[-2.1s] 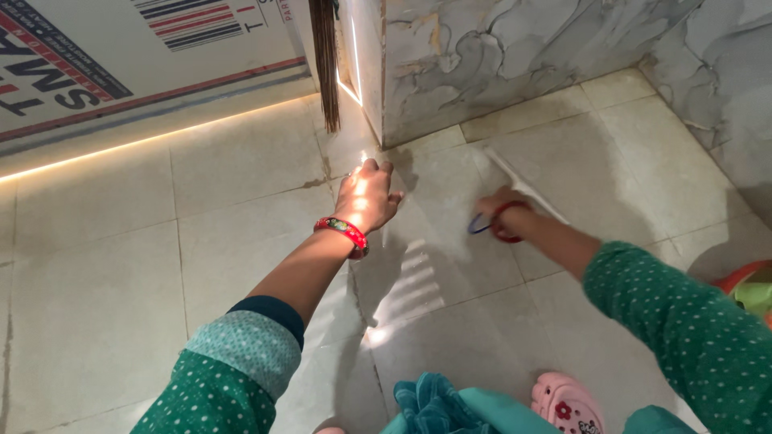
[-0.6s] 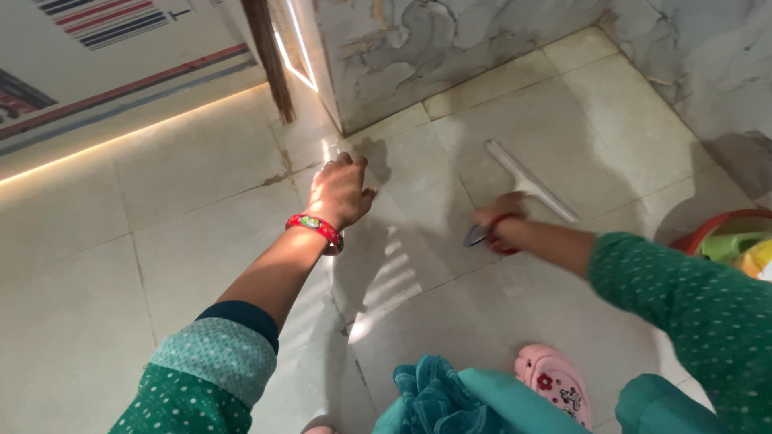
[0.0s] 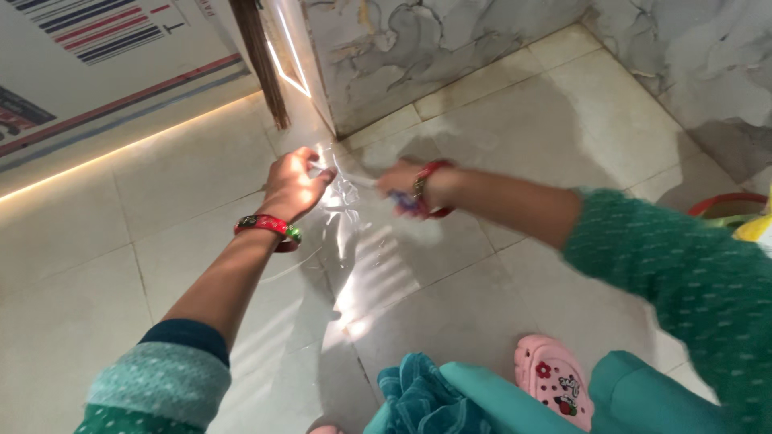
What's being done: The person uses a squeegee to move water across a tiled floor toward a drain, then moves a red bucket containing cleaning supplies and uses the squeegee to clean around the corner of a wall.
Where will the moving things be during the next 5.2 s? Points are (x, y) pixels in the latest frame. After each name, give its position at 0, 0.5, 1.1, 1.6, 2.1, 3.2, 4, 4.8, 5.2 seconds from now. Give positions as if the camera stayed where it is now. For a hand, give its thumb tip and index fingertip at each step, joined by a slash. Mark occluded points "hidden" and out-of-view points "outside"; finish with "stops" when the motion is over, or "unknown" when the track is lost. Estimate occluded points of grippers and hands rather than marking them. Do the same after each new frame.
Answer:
white squeegee with blue blade: (368, 183) (612, 152) (405, 212) (485, 137) (534, 108) (381, 202) (396, 237) (282, 174) (393, 253)
left hand: (332, 174)/(315, 158) (368, 183)/(354, 166) (368, 186)/(351, 169) (361, 180)/(346, 155) (389, 197)/(381, 178) (288, 195)/(279, 185) (260, 242)/(247, 238) (233, 238)/(232, 242) (271, 232)/(267, 238)
right hand: (380, 191)/(389, 196) (600, 171)/(607, 175) (381, 240)/(390, 246) (489, 144)/(494, 152) (514, 127)/(526, 138) (406, 178)/(420, 200) (426, 231)/(430, 230) (325, 175)/(321, 162) (436, 258)/(416, 246)

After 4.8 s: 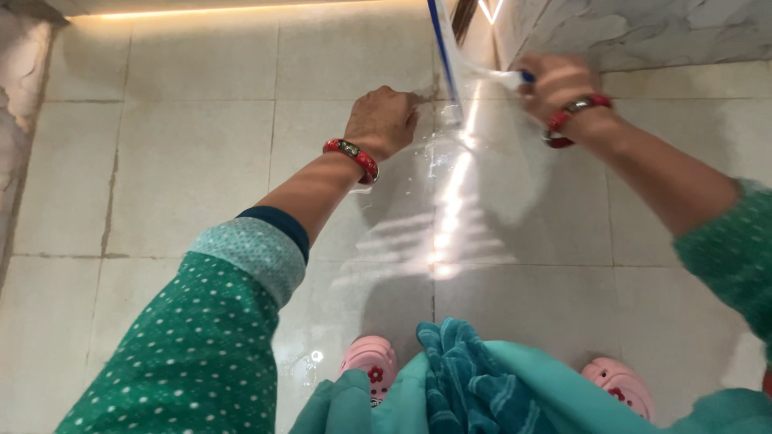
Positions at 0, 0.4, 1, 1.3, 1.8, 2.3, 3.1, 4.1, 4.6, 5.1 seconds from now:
white squeegee with blue blade: (476, 71) (547, 198) (398, 110) (400, 100) (528, 221) (381, 125) (552, 205) (470, 148) (506, 225) (371, 133)
left hand: (414, 117)/(408, 120) (454, 125)/(445, 129) (395, 121)/(388, 123) (391, 118)/(384, 120) (417, 121)/(411, 121) (375, 125)/(367, 126) (425, 133)/(420, 129) (405, 133)/(400, 133) (422, 133)/(414, 132) (371, 130)/(362, 128)
right hand: (523, 89)/(522, 74) (593, 221)/(576, 202) (418, 141)/(409, 119) (433, 128)/(422, 103) (581, 248)/(558, 227) (403, 154)/(394, 134) (598, 242)/(582, 216) (513, 173)/(495, 151) (555, 254)/(536, 231) (384, 158)/(375, 138)

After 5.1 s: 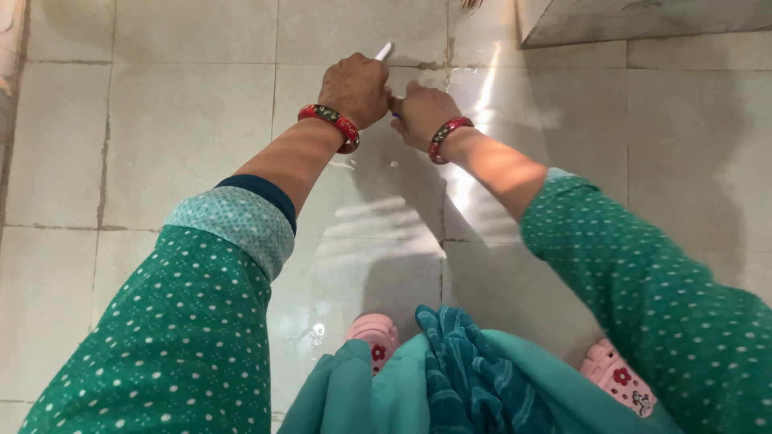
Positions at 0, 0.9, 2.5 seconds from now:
white squeegee with blue blade: (386, 96) (523, 202) (425, 112)
left hand: (386, 92)/(377, 89) (440, 103)/(435, 103) (408, 101)/(399, 101)
right hand: (399, 123)/(390, 102) (573, 229)/(555, 209) (458, 150)/(445, 121)

